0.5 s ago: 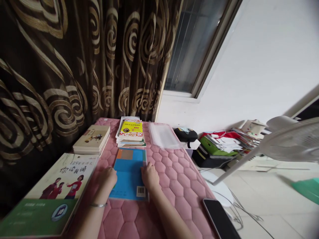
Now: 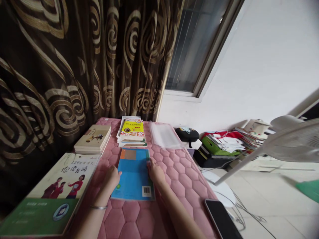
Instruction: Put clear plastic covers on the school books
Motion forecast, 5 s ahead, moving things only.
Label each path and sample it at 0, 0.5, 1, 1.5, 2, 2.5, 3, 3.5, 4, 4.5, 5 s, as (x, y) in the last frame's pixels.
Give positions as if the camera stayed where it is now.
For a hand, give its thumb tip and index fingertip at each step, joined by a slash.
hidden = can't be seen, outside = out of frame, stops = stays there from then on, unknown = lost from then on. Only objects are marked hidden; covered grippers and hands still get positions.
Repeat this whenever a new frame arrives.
blue math textbook in clear plastic cover: (134, 173) (135, 174) (135, 174) (136, 174) (136, 174) (136, 174) (136, 174) (135, 174) (135, 173) (128, 157) (130, 173)
left hand: (119, 171)/(116, 171) (120, 172)/(117, 173) (127, 169)/(129, 163) (133, 160)/(132, 152) (131, 159)/(132, 152) (142, 176)/(142, 165) (125, 185)/(126, 172) (119, 181)/(120, 174) (124, 181)/(121, 182) (130, 160)/(129, 161) (149, 175)/(150, 173)
right hand: (150, 165)/(150, 159) (145, 172)/(146, 163) (146, 171)/(147, 163) (146, 171)/(147, 163) (139, 157)/(142, 151) (142, 157)/(144, 150) (133, 169)/(135, 159) (143, 181)/(145, 171) (143, 182)/(141, 169) (130, 164)/(126, 154) unknown

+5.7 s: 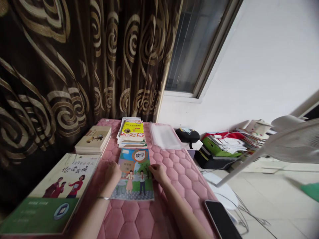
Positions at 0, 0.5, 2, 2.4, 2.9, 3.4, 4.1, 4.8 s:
blue math textbook in clear plastic cover: (133, 173) (137, 174) (137, 173) (137, 173) (137, 173) (137, 173) (137, 163) (137, 164)
left hand: (117, 165)/(115, 166) (118, 168)/(117, 167) (135, 160)/(134, 152) (128, 184)/(130, 172) (127, 182)/(129, 172) (121, 174)/(120, 167) (122, 164)/(120, 159) (123, 166)/(126, 164)
right hand: (150, 167)/(148, 171) (153, 167)/(150, 170) (142, 155)/(143, 149) (142, 156)/(142, 149) (145, 181)/(145, 172) (152, 168)/(154, 169) (151, 159)/(153, 155) (147, 174)/(144, 169)

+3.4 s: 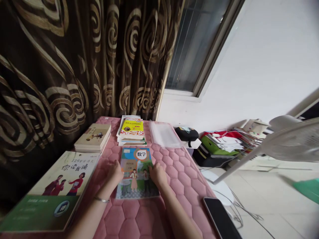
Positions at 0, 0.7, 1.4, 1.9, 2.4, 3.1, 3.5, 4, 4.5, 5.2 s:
blue math textbook in clear plastic cover: (137, 171) (137, 161) stops
left hand: (120, 172)/(120, 165) (122, 162)/(120, 157) (123, 164)/(126, 162) (119, 184)/(127, 182) (131, 184)/(135, 184) (117, 184)/(122, 182) (115, 185)/(123, 181) (126, 184)/(131, 183) (116, 185)/(120, 183) (118, 176)/(117, 174)
right hand: (152, 166)/(154, 167) (151, 157)/(152, 153) (147, 172)/(144, 167) (149, 176)/(145, 171) (135, 186)/(136, 182) (155, 185)/(152, 181) (154, 186)/(151, 181) (140, 185)/(139, 181) (155, 186)/(150, 182) (146, 145)/(145, 143)

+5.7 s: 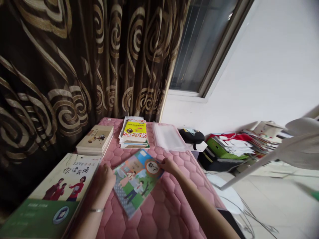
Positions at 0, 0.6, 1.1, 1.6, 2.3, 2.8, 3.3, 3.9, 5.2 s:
blue math textbook in clear plastic cover: (138, 181) (139, 165) (138, 166) (139, 165) (139, 165) (139, 165) (139, 165) (139, 165) (141, 182)
left hand: (110, 170)/(110, 168) (124, 151)/(122, 149) (127, 184)/(134, 175) (133, 181)/(137, 178) (109, 181)/(119, 177) (112, 182)/(120, 177) (130, 180)/(133, 177) (107, 181)/(118, 178) (118, 179)/(125, 178)

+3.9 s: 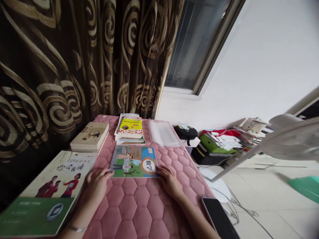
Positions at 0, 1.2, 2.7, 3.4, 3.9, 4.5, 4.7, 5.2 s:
blue math textbook in clear plastic cover: (134, 161) (136, 177) (135, 167) stops
left hand: (102, 178)/(113, 174) (113, 176)/(120, 174) (131, 196)/(135, 187) (112, 194)/(116, 191) (126, 195)/(132, 192) (112, 194)/(118, 193) (115, 188)/(117, 192) (115, 180)/(116, 178)
right hand: (159, 177)/(155, 172) (152, 171)/(151, 173) (138, 195)/(137, 188) (154, 191)/(151, 187) (140, 195)/(141, 188) (155, 191)/(151, 186) (153, 190)/(150, 186) (145, 156)/(144, 153)

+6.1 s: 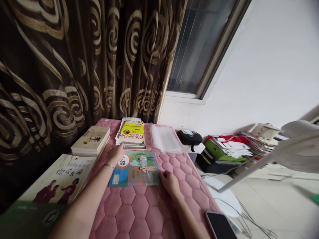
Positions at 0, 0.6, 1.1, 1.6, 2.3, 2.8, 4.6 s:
blue math textbook in clear plastic cover: (135, 168) (137, 167) (135, 167) (135, 167) (135, 167) (135, 167) (138, 181)
left hand: (122, 150)/(125, 148) (127, 155)/(130, 156) (122, 188)/(128, 180) (129, 182)/(134, 183) (108, 184)/(115, 182) (131, 183)/(135, 184) (129, 186)/(133, 187)
right hand: (162, 172)/(161, 178) (160, 172)/(160, 177) (160, 172)/(161, 176) (134, 181)/(136, 180) (161, 183)/(161, 183) (137, 185)/(135, 181) (146, 165)/(149, 164)

